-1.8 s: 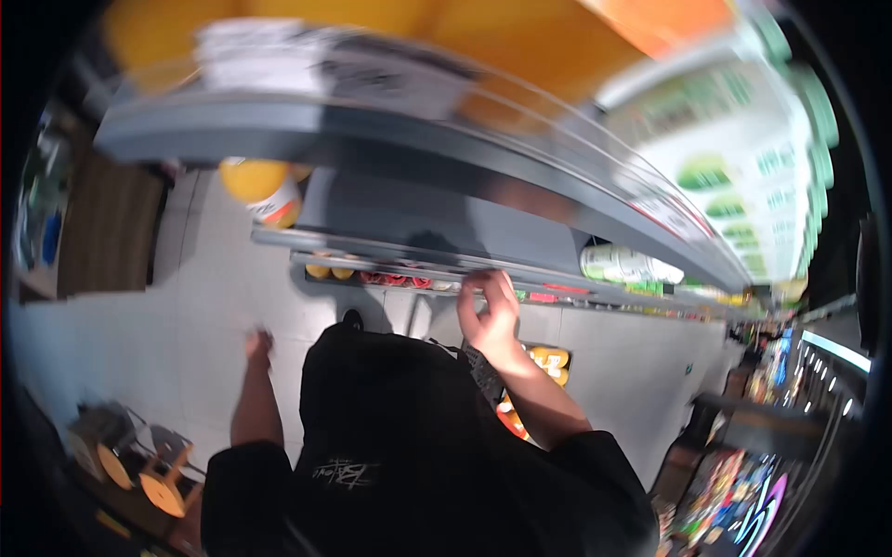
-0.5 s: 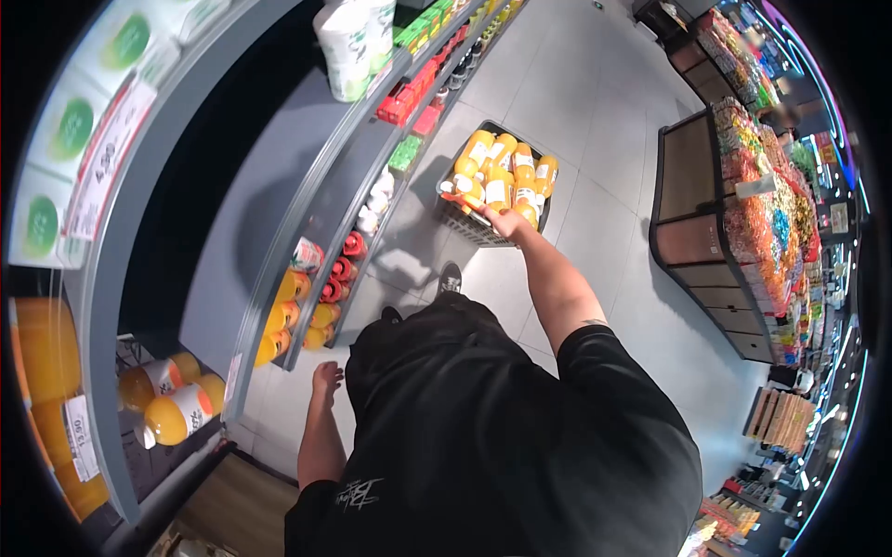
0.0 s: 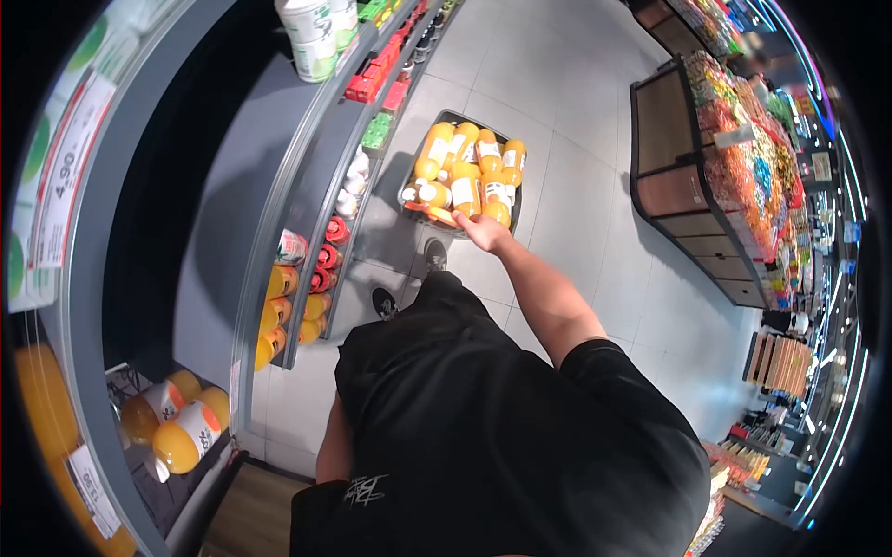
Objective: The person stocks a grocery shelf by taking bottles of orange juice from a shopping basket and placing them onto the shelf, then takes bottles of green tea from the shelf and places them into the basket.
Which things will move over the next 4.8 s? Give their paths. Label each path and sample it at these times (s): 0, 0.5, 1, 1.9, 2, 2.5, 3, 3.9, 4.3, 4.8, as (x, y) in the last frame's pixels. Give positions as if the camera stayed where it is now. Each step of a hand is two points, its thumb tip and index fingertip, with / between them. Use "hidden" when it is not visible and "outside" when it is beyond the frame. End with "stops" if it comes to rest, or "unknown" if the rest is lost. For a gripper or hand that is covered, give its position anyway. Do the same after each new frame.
orange juice bottle: (496, 201) (496, 201) (509, 191) (476, 167) (430, 178) (164, 355) (160, 417) (157, 461) (156, 435) (150, 475)
orange juice bottle: (432, 194) (432, 194) (447, 191) (336, 269) (319, 320) (326, 462) (332, 484) (314, 484) (304, 493) (253, 486)
left hand: (348, 368)/(353, 371) (362, 248)/(364, 249) (441, 204)/(421, 191) (348, 291)/(326, 300) (336, 326)/(316, 337) (329, 455)/(325, 465) (331, 474)/(330, 484) (313, 478)/(311, 487) (298, 498)/(298, 503) (235, 504)/(230, 504)
right hand: (455, 216)/(472, 228) (480, 239)/(494, 233) (496, 236)/(496, 234) (509, 168)/(511, 150) (482, 163)/(478, 143) (145, 293)/(153, 280) (118, 392)/(99, 377) (112, 430)/(89, 414) (119, 392)/(101, 370) (295, 468)/(230, 456)

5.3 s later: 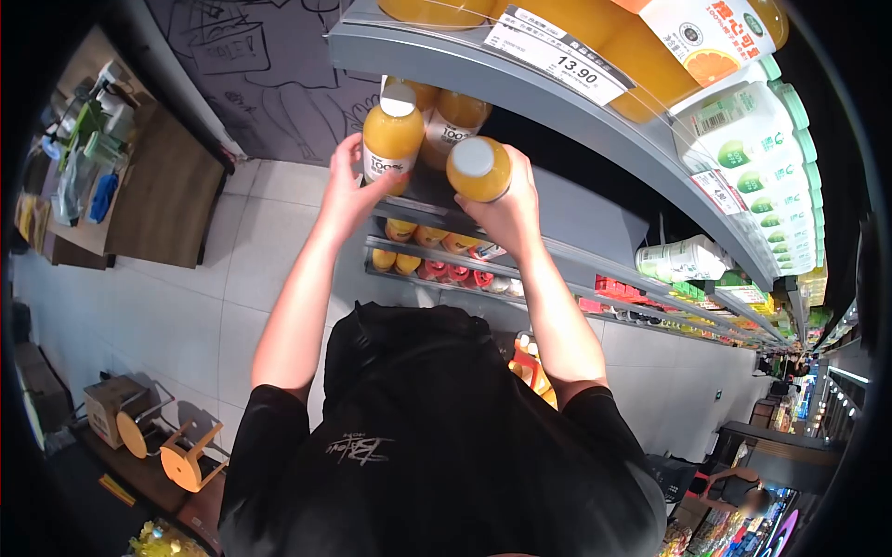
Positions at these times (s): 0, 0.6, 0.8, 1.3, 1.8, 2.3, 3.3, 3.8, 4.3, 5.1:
orange juice bottle: (478, 168) (456, 156) stops
orange juice bottle: hidden hidden hidden hidden (541, 384) (541, 384) (563, 401) (532, 397) (536, 390) (600, 234)
orange juice bottle: (558, 351) (558, 351) (558, 351) (558, 351) (558, 351) (558, 351) (558, 354) (577, 361) (570, 326) hidden
left hand: (389, 171)/(357, 133) (402, 190)/(382, 144) (407, 188)/(386, 144) (374, 193)/(354, 172) (333, 348)/(331, 351) (470, 267)/(468, 269) (534, 357)/(537, 353) (567, 371)/(564, 364) (567, 321)/(552, 326) (354, 374)/(350, 382)
right hand: (466, 196)/(494, 149) (434, 196)/(463, 148) (433, 194)/(471, 151) (468, 220)/(496, 193) (543, 367)/(540, 384) (524, 390)/(516, 393) (553, 411)/(553, 412) (532, 414)/(524, 420) (542, 398)/(545, 404) (663, 259)/(666, 256)

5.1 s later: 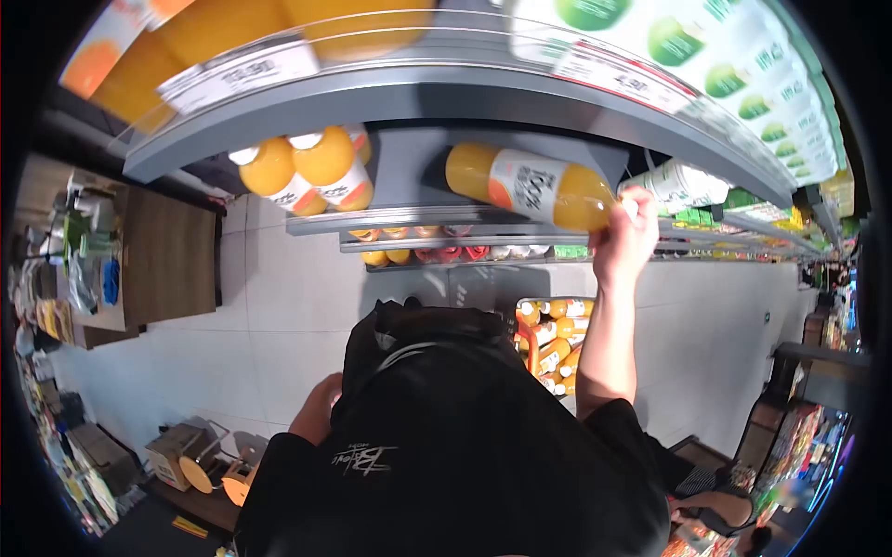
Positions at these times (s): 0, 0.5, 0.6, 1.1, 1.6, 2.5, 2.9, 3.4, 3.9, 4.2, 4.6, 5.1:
orange juice bottle: (532, 187) (421, 162) (408, 161) (405, 154) (394, 129) (396, 110) stops
orange juice bottle: hidden hidden hidden hidden hidden (327, 348) (304, 308) (405, 280) (447, 155) (420, 153) (406, 152) (376, 160)
left hand: (353, 380)/(353, 387) (353, 382)/(363, 384) (350, 374)/(361, 375) (344, 368)/(350, 370) (355, 373)/(363, 375) (314, 345)/(322, 351) (264, 336)/(279, 351) (283, 360)/(282, 314) (346, 395)/(349, 398) (336, 392)/(340, 392) (324, 354)/(328, 354) (363, 317)/(362, 320)
right hand: (615, 200)/(620, 194) (408, 144)/(416, 118) (383, 146)/(392, 115) (366, 167)/(377, 143) (354, 126)/(384, 105) (396, 247)/(397, 242) (358, 310)/(341, 272) (385, 279)/(383, 232) (405, 197)/(430, 151) (384, 196)/(404, 152) (383, 206)/(408, 158) (539, 356)/(552, 354)

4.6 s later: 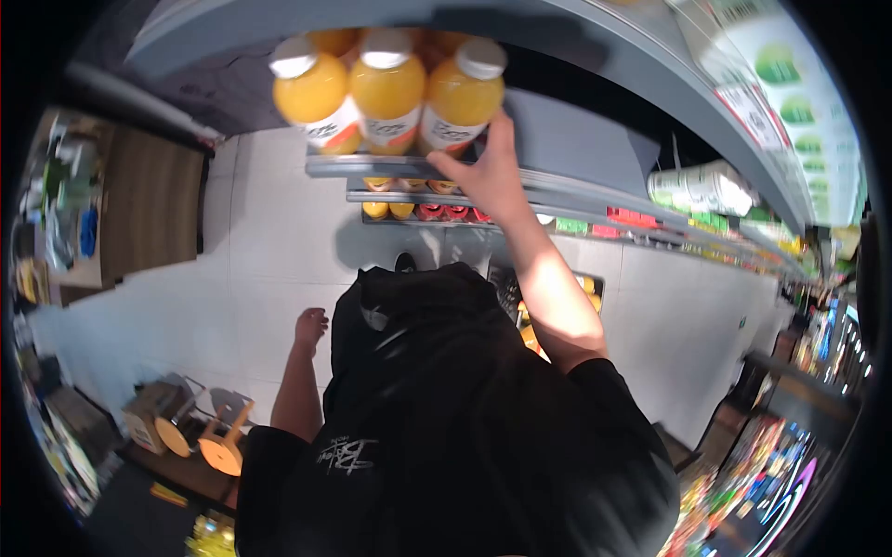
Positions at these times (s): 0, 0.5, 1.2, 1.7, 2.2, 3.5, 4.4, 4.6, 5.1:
shopping basket with orange handle: (555, 315) (555, 315) (581, 341) (583, 346) (613, 346) (619, 328) (608, 315) stops
orange juice bottle: (461, 100) (438, 99) stops
orange juice bottle: hidden (578, 322) (578, 322) (578, 322) (578, 322) (578, 322) (589, 323) (594, 328) (603, 276)
left hand: (321, 312)/(325, 311) (366, 273)/(364, 275) (555, 310)/(549, 307) (570, 309)/(563, 308) (501, 267)/(491, 275) (567, 249)/(562, 251) (605, 287)/(598, 283) (635, 310)/(629, 308) (661, 308)/(650, 309)
right hand: (440, 154)/(476, 107) (553, 329)/(563, 328) (551, 373)/(544, 371) (559, 381)/(560, 375) (587, 369)/(589, 369) (603, 348)/(593, 350) (616, 335)/(605, 343) (632, 343)/(618, 344) (652, 346)/(635, 345)

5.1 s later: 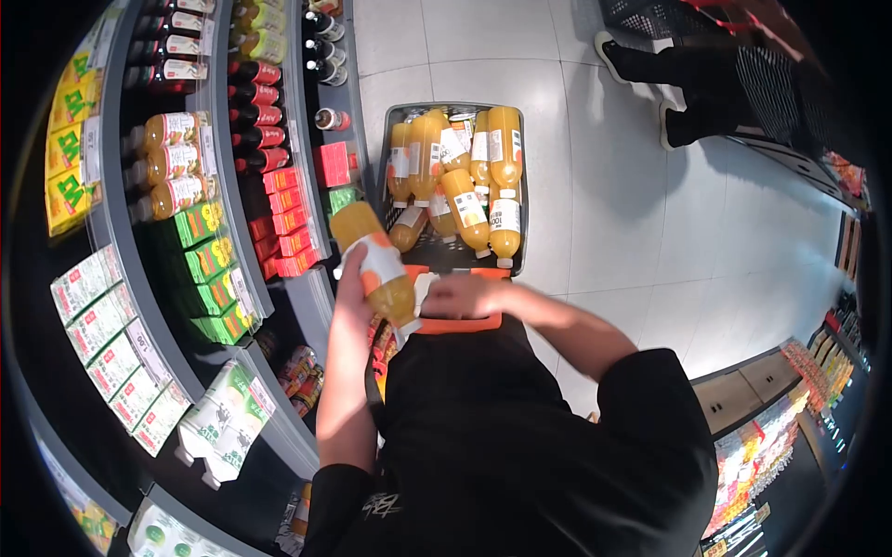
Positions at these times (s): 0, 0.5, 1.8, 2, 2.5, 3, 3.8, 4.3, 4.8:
orange juice bottle: (374, 263) (378, 414) (456, 404) (446, 428) (449, 458) (448, 462) (423, 472) (402, 479) (388, 486)
orange juice bottle: (505, 148) (506, 145) (298, 456) (294, 480) (298, 492) stops
left hand: (362, 246)/(378, 243) (380, 400)/(359, 392) (423, 449)/(432, 439) (418, 479)/(421, 467) (433, 515)/(424, 505) (429, 513)/(419, 504) (408, 520)/(398, 509) (384, 523)/(376, 516) (365, 530)/(362, 521)
right hand: (425, 306)/(436, 305) (486, 199)/(488, 183) (292, 544)/(287, 534) (287, 534)/(286, 529) (294, 524)/(284, 520) (307, 516)/(283, 508) (310, 507)/(289, 504) (371, 515)/(370, 525) (363, 519)/(356, 532)

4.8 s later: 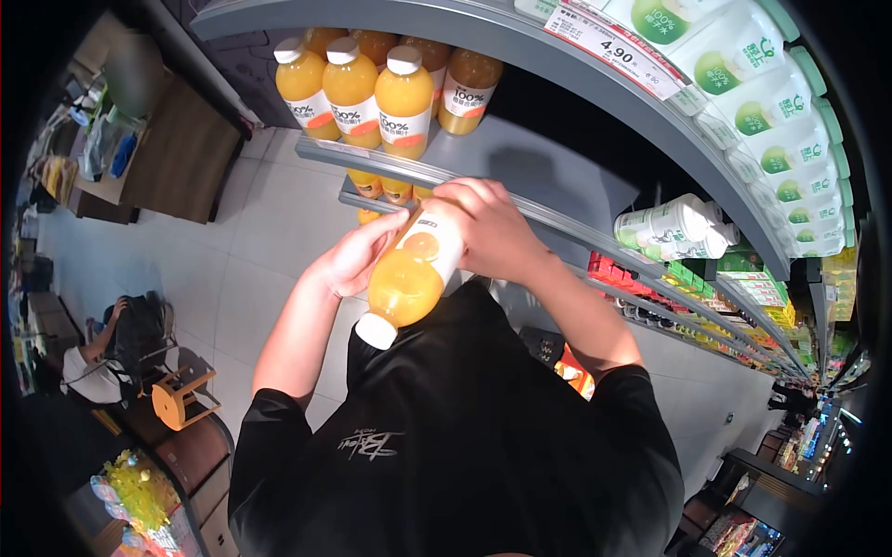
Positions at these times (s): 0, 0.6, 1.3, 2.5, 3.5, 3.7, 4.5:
shopping basket with orange handle: (564, 368) (564, 368) (564, 368) (564, 368) (629, 449) (617, 443) (603, 410)
orange juice bottle: (415, 267) (487, 124) (459, 121) (426, 116) (426, 116) hidden hidden
orange juice bottle: (305, 92) (305, 91) (302, 93) (262, 104) hidden hidden hidden
left hand: (402, 209)/(433, 224) (323, 130)/(295, 105) (331, 132)/(314, 113) (346, 295)/(345, 301) (596, 405)/(596, 399) (593, 406)/(591, 398) (515, 320)/(510, 313)
right hand: (455, 244)/(430, 201) (454, 164)/(491, 131) (439, 163)/(470, 130) (590, 321)/(599, 319) (577, 448)/(567, 443) (531, 462)/(524, 460) (555, 449)/(547, 449)

